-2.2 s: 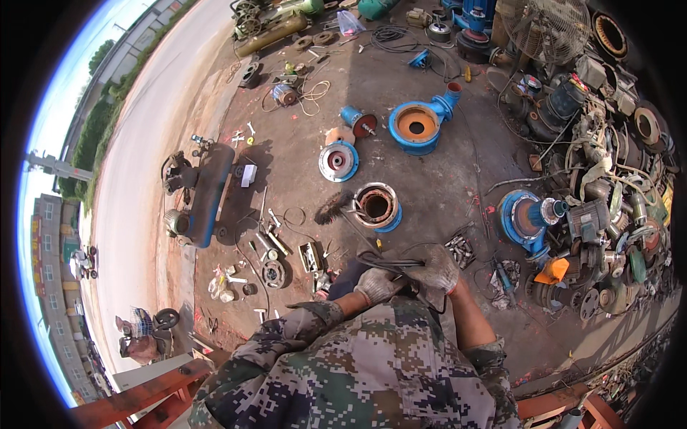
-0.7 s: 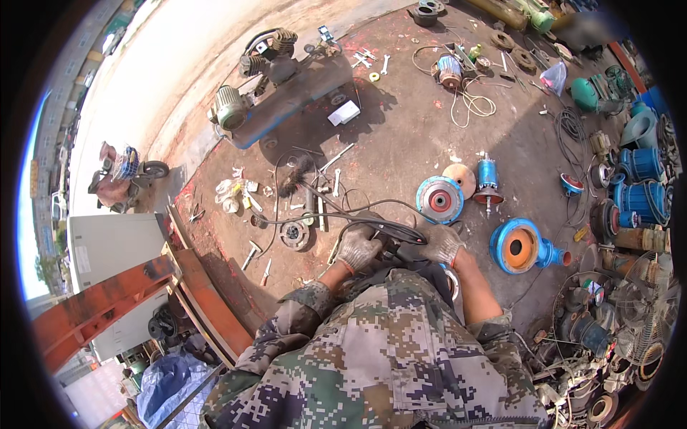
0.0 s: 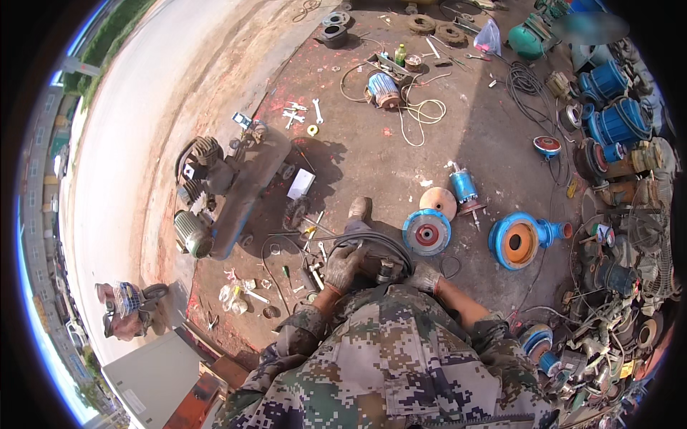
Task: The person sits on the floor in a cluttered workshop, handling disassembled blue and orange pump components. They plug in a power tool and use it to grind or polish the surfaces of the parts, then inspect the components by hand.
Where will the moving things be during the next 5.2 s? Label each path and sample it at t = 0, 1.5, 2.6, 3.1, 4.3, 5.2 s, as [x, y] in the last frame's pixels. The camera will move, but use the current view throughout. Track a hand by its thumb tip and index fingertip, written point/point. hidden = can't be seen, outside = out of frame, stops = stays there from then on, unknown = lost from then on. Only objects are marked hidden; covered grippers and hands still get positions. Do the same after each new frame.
power tool with long shaft and wire wheel: [376, 264] [399, 222] [461, 64] [508, 97] [508, 129] [505, 128]
black power cord with yellow plug: [372, 242] [374, 244] [528, 155] [519, 171] [515, 175] [497, 173]
yellow power strip: [572, 188] [572, 188] [572, 188] [572, 188] [572, 188] [525, 183]
left hand: [362, 261]/[363, 255] [385, 204]/[394, 212] [457, 51]/[453, 52] [504, 90]/[503, 93] [509, 132]/[507, 130] [505, 129]/[505, 130]
right hand: [394, 284]/[390, 265] [390, 263]/[404, 252] [553, 170]/[559, 170] [536, 157]/[534, 167] [546, 157]/[542, 159] [508, 186]/[509, 196]

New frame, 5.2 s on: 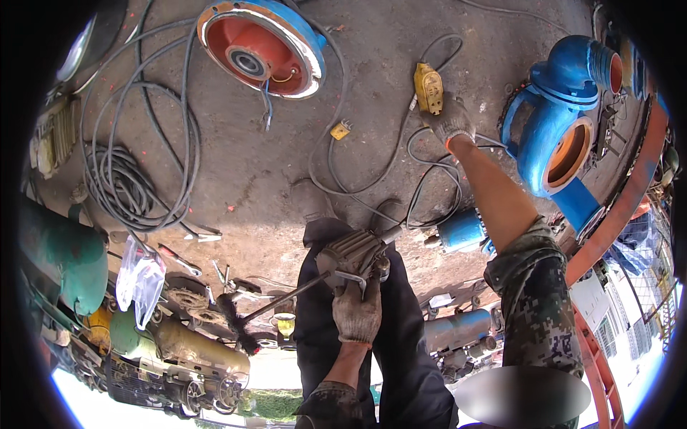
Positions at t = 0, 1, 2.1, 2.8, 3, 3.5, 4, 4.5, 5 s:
power tool with long shaft and wire wheel: [350, 257] [329, 272] [339, 266] [341, 261] [336, 261] [342, 261] [339, 259] [342, 260] [320, 262]
black power cord with yellow plug: [432, 184] [432, 184] [419, 202] [442, 199] [438, 188] [419, 208] [420, 197] [416, 192] [420, 205]
yellow power strip: [428, 89] [446, 126] [446, 126] [446, 126] [446, 126] [446, 126] [417, 121] [415, 110] [431, 158]
left hand: [373, 281]/[371, 274] [349, 301]/[348, 291] [347, 300]/[351, 289] [349, 290]/[346, 285] [348, 292]/[344, 286] [352, 292]/[354, 285] [352, 287]/[352, 281] [353, 283]/[344, 280] [305, 275]/[304, 275]
right hand: [424, 113]/[441, 101] [317, 150]/[338, 138] [363, 235]/[357, 228] [490, 199]/[494, 186] [489, 165]/[481, 157] [429, 178]/[426, 173] [426, 133]/[429, 133] [407, 126]/[414, 126] [377, 228]/[387, 205]

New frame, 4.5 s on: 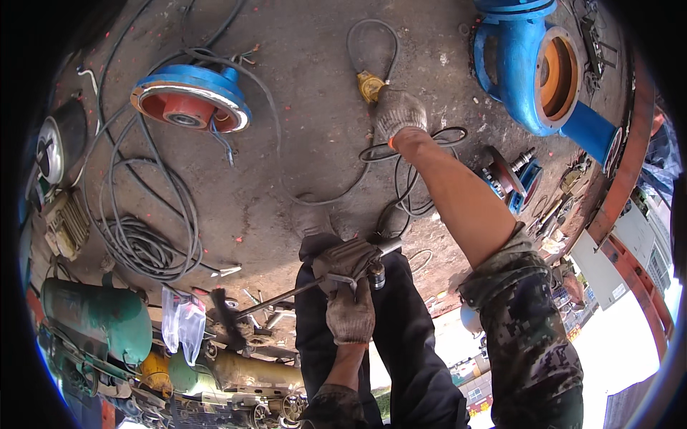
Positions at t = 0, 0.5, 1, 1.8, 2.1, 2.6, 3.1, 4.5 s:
power tool with long shaft and wire wheel: [347, 263] [331, 269] [353, 325] [483, 324] [487, 327] [516, 256] [532, 235] [528, 249]
black power cord with yellow plug: [410, 172] [413, 185] stops
yellow power strip: [372, 89] [403, 135] stops
left hand: [362, 283]/[354, 282] [318, 285]/[319, 285] [323, 339]/[323, 329] [486, 328]/[495, 317] [497, 327]/[501, 318] [522, 247]/[526, 242] [536, 221]/[535, 216] [534, 234]/[534, 231]
right hand: [371, 108]/[382, 105] [366, 223]/[372, 196] [389, 345]/[374, 315] [464, 352]/[458, 339] [472, 353]/[462, 341] [505, 284]/[497, 281] [528, 260]/[521, 259] [522, 270]/[517, 268]

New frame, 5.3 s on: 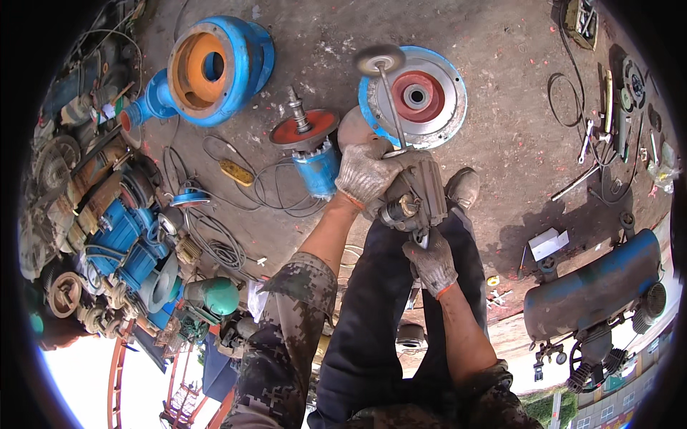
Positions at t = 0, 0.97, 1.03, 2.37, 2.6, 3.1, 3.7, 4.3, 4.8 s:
power tool with long shaft and wire wheel: [411, 193] [388, 217] [392, 195] [388, 265] [401, 252] [415, 260] [403, 240] [417, 257] [410, 230]
left hand: [396, 168]/[414, 156] [379, 182]/[392, 173] [380, 166]/[393, 156] [392, 239]/[403, 237] [408, 225]/[417, 218] [434, 238]/[428, 220] [413, 215]/[409, 208] [429, 234]/[423, 226] [402, 203]/[415, 196]
right hand: [407, 245]/[412, 238] [381, 260]/[391, 251] [384, 251]/[393, 242] [373, 312]/[382, 300] [377, 302]/[384, 295] [392, 303]/[400, 294] [380, 294]/[391, 282] [399, 304]/[409, 297] [399, 284]/[412, 269]

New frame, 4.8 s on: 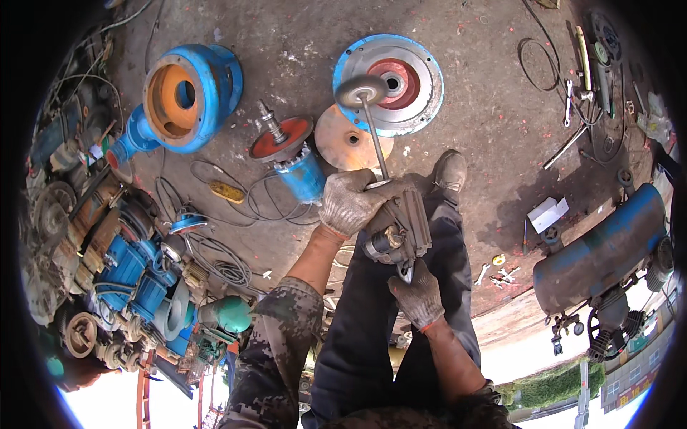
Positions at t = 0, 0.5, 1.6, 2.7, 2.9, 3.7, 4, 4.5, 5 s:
power tool with long shaft and wire wheel: [396, 223] [375, 210] [474, 154] [490, 234] [480, 236] [463, 237] [470, 209] [465, 200] [464, 222]
left hand: [383, 198]/[393, 189] [358, 183]/[363, 173] [440, 142]/[444, 126] [476, 213]/[482, 210] [476, 210]/[487, 209] [461, 219]/[477, 216] [467, 188]/[488, 182] [469, 177]/[479, 171] [468, 197]/[481, 192]
right hand: [394, 279]/[405, 261] [387, 264]/[399, 248] [509, 194]/[511, 179] [496, 275]/[503, 262] [478, 273]/[489, 264] [455, 279]/[462, 261] [458, 252]/[468, 247] [455, 246]/[462, 238] [450, 260]/[459, 247]

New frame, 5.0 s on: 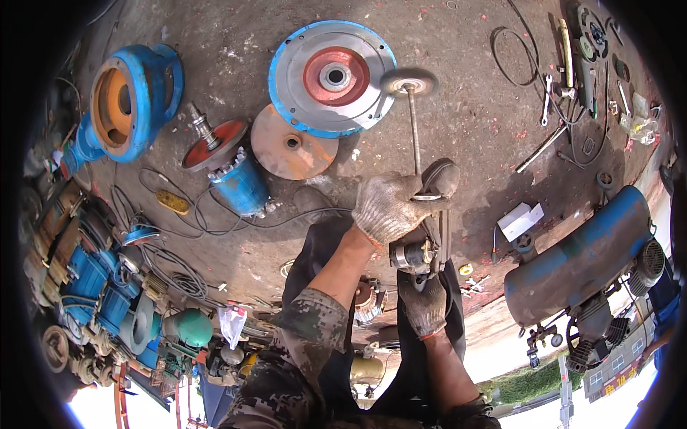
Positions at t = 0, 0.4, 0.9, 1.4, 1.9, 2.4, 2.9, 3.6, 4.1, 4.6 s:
power tool with long shaft and wire wheel: [420, 236] [429, 189] [402, 164] [432, 201] [439, 205] [454, 228] [457, 242] [460, 240] [416, 259] [428, 264]
left hand: [425, 208]/[440, 202] [434, 159]/[451, 151] [391, 130]/[405, 114] [433, 168]/[453, 163] [443, 172]/[449, 161] [465, 195]/[449, 187] [453, 214]/[459, 210] [464, 208]/[446, 201] [398, 236]/[402, 226] [415, 243]/[419, 236]
right hand: [405, 279]/[416, 263] [418, 248]/[430, 236] [405, 231]/[419, 221] [421, 255]/[431, 242] [434, 260]/[440, 245] [446, 275]/[453, 263] [453, 288]/[459, 278] [454, 281]/[464, 269] [431, 295]/[444, 285] [436, 310]/[446, 293]

